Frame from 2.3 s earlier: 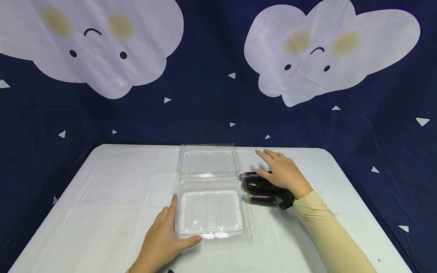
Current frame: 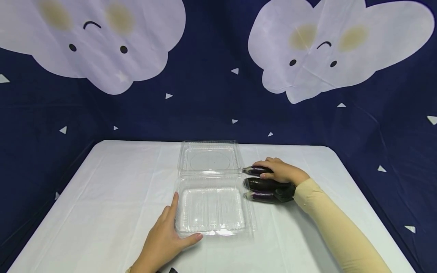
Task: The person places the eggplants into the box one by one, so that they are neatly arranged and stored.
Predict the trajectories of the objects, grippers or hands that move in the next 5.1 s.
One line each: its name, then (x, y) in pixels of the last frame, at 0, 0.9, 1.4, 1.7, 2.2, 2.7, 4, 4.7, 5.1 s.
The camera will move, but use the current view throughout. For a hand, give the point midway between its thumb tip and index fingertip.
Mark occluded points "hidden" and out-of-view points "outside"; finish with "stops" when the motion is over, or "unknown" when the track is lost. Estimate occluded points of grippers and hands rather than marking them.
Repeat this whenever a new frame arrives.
slender purple eggplant: (267, 171) (272, 156) (254, 153) (235, 159) (217, 179) (214, 188) (211, 194) stops
right hand: (258, 171) (263, 156) (244, 152) (226, 160) (207, 181) (203, 189) (198, 200) (199, 194) (201, 193)

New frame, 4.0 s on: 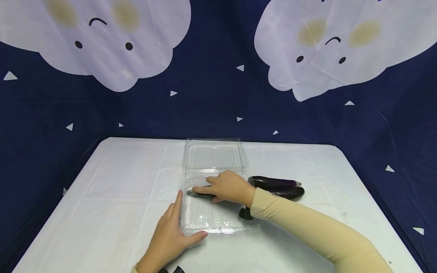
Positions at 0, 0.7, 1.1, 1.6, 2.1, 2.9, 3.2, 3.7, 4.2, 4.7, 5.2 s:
curved dark purple eggplant: (274, 183) (274, 183) (274, 183) (274, 183) (274, 183) (274, 183) (272, 183) (273, 183) (273, 179) (274, 179) (280, 167)
right hand: (203, 198) (203, 193) (206, 192) (214, 185) (240, 169) (260, 174) (259, 176) (259, 178) (259, 175) (259, 177) (266, 163)

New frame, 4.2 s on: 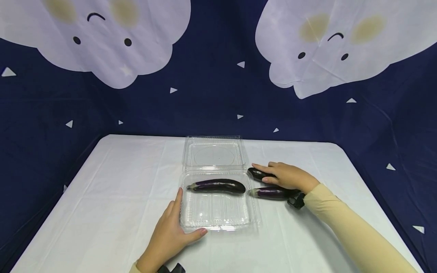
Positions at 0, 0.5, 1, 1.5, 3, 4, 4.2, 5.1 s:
curved dark purple eggplant: (274, 177) (274, 177) (281, 165) (269, 161) (219, 197) (218, 200) stops
right hand: (259, 173) (259, 175) (266, 162) (255, 157) (200, 199) (201, 203) stops

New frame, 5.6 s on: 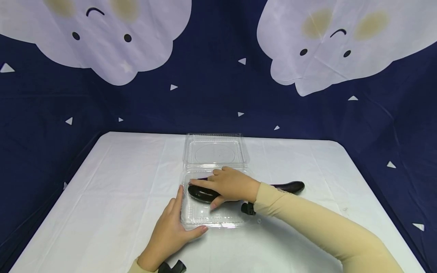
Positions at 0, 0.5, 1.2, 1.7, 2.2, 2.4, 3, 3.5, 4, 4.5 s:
purple eggplant with a pale green stem: (277, 190) (277, 190) (277, 190) (277, 190) (276, 191) (276, 191) (279, 187) (274, 172) (239, 184) (220, 201)
right hand: (202, 197) (214, 179) (254, 174) (266, 181) (264, 188) (265, 190) (267, 185) (264, 169) (230, 181) (210, 201)

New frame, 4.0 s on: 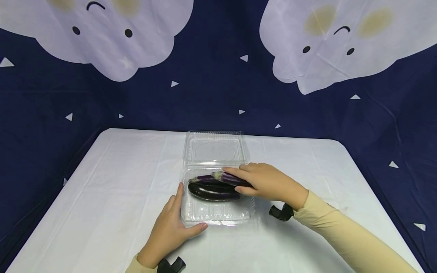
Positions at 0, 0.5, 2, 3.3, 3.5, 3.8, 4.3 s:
purple eggplant with a pale green stem: (240, 182) (220, 199) (217, 208) stops
right hand: (231, 180) (210, 199) (201, 211) (202, 209) (203, 209) (207, 209) (214, 208)

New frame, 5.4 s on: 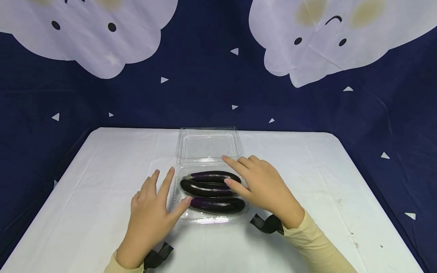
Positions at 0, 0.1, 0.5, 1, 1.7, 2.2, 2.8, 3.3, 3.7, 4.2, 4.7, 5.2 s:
clear plastic clamshell box: (210, 174) (210, 174) (210, 174) (210, 174) (210, 174) (210, 174) (210, 174) (211, 174) (210, 167) (211, 166) (211, 178) (211, 188)
left hand: (182, 184) (181, 178) (182, 164) (182, 165) (183, 167) (182, 169) (175, 154) (179, 153) (179, 152) (177, 153) (168, 154) (169, 173)
right hand: (225, 170) (226, 166) (233, 154) (239, 154) (239, 159) (241, 155) (241, 147) (241, 148) (241, 144) (243, 141) (256, 149) (262, 168)

